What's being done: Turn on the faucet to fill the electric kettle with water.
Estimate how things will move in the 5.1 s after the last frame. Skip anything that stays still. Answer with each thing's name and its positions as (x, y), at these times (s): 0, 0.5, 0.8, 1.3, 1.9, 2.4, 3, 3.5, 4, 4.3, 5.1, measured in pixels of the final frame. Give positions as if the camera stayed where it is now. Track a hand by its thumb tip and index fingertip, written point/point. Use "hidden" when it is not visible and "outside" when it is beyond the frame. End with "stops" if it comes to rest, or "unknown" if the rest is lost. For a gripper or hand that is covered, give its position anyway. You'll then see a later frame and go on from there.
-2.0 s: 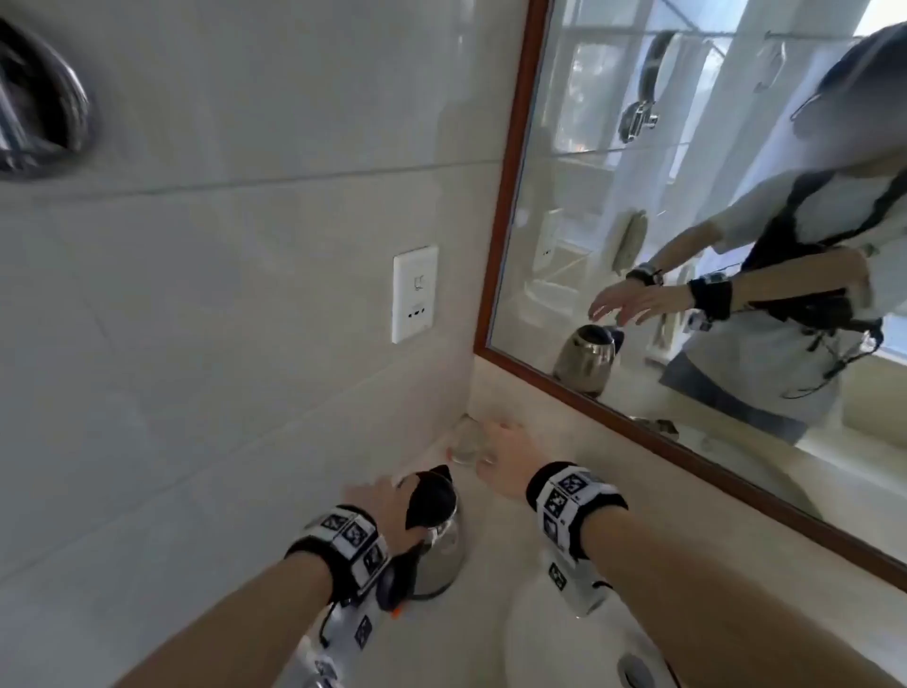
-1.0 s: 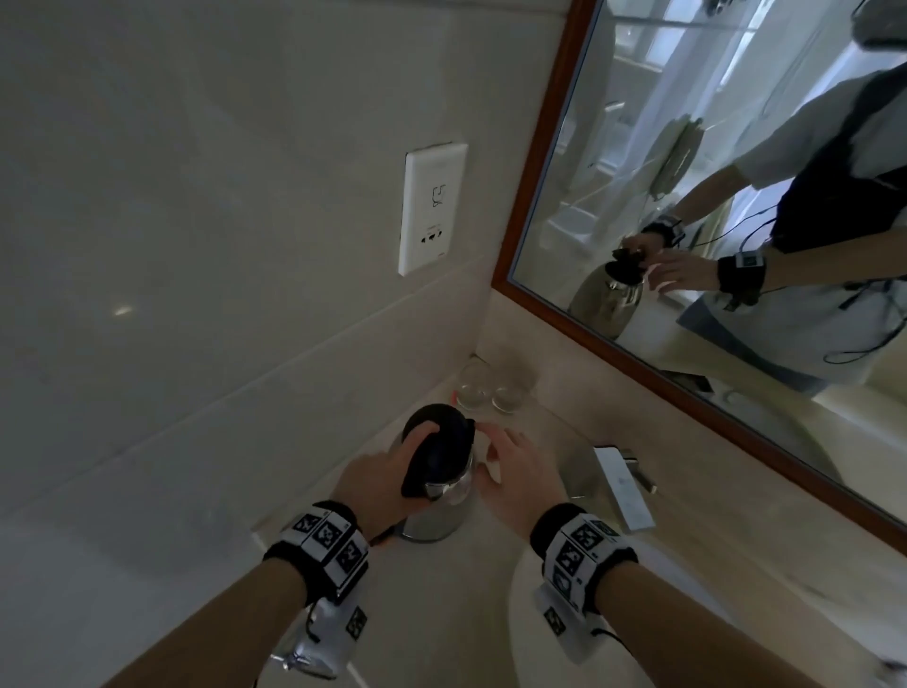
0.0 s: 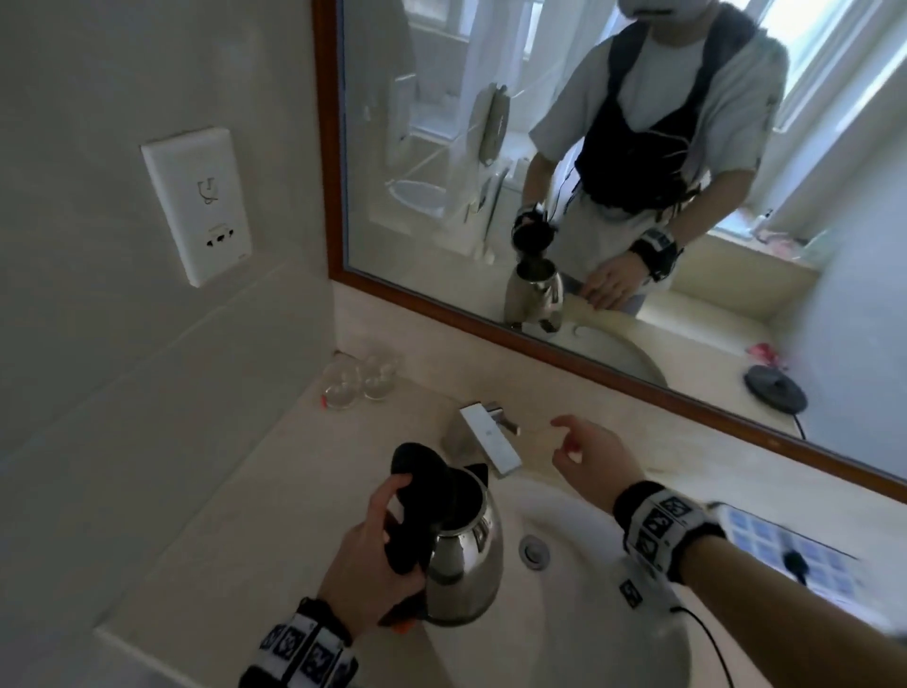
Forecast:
stainless steel electric kettle: (451, 543) (534, 547) (524, 523) (510, 510) (508, 502) (510, 503) (512, 496) stops
left hand: (427, 561)/(415, 478) (516, 564)/(508, 484) (510, 539)/(494, 465) (490, 527)/(479, 459) (489, 522)/(477, 452) (494, 523)/(477, 454) (496, 518)/(486, 449) (492, 518)/(481, 449) (496, 515)/(485, 447) stops
right hand: (555, 452)/(550, 425) (543, 437)/(543, 424) (518, 426)/(521, 431) stops

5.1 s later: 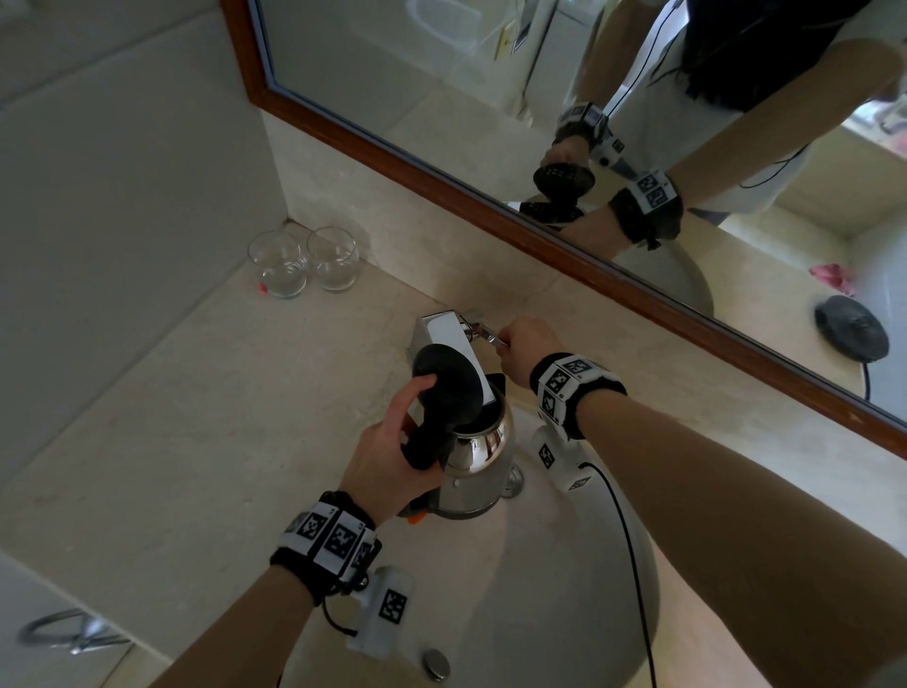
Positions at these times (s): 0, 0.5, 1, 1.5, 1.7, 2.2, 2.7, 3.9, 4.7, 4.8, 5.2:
left hand: (448, 462)/(438, 379) (449, 461)/(440, 378) (450, 459)/(441, 379) (453, 460)/(443, 378) (454, 458)/(445, 378) (453, 457)/(446, 380) (453, 459)/(447, 380) (454, 461)/(446, 381) (454, 464)/(445, 383) (454, 463)/(445, 382) (449, 475)/(447, 396)

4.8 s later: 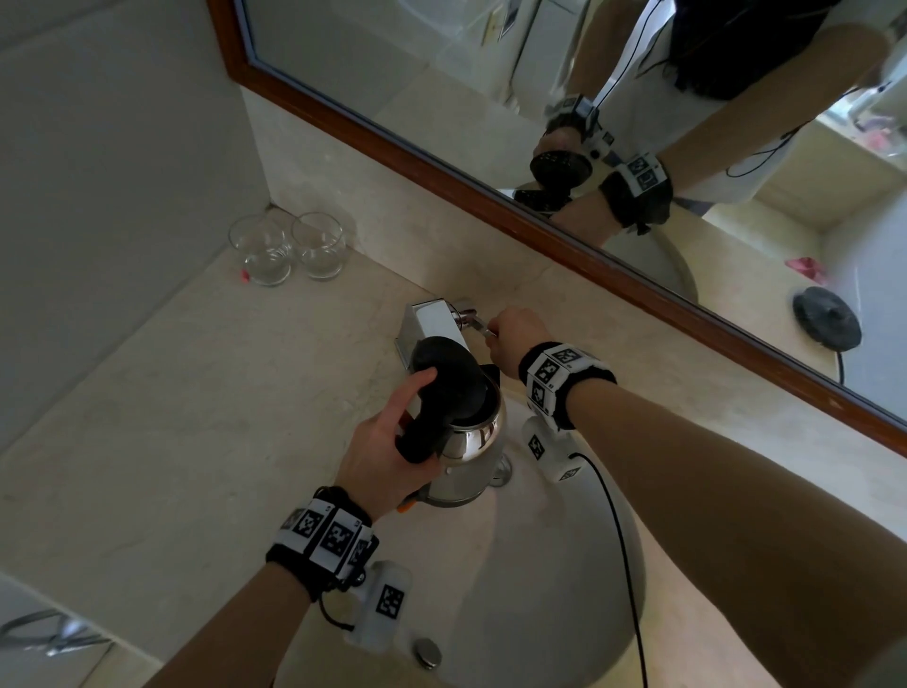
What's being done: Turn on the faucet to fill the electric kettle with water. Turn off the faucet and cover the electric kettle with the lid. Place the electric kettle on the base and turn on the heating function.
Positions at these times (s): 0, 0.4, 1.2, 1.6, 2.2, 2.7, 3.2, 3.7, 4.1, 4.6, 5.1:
stainless steel electric kettle: (456, 436) (452, 447) (462, 454) (481, 451) (608, 422) (673, 393) (754, 393) (808, 445) outside outside outside
left hand: (446, 453)/(437, 370) (441, 465)/(440, 385) (469, 481)/(446, 464) (489, 488)/(472, 462) (648, 474)/(610, 420) (729, 448)/(714, 415) (825, 447)/(824, 420) (900, 550)/outside outside outside outside
right hand: (490, 335)/(495, 342) (489, 337)/(484, 335) (483, 444)/(489, 423) (502, 423)/(511, 406) (669, 332)/(705, 331) (807, 296)/(811, 314) (626, 539)/(651, 504) (624, 529)/(658, 506) outside outside outside

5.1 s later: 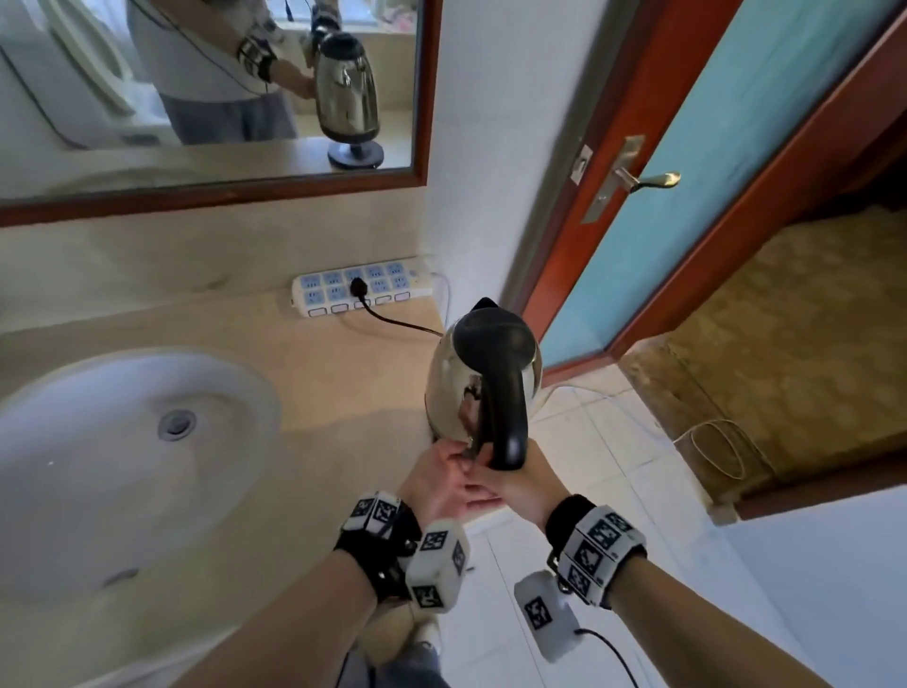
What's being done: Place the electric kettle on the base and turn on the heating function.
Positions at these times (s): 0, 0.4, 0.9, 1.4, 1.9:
stainless steel electric kettle: (485, 380) (480, 412) (499, 416) (502, 424) (502, 424)
left hand: (470, 449)/(496, 462) (473, 479)/(492, 488) (487, 479)/(501, 487) (467, 481)/(492, 497) (408, 456)/(431, 464)
right hand: (469, 477)/(482, 473) (467, 503)/(472, 498) (489, 504)/(499, 499) (518, 511)/(524, 486) (510, 567)/(499, 488)

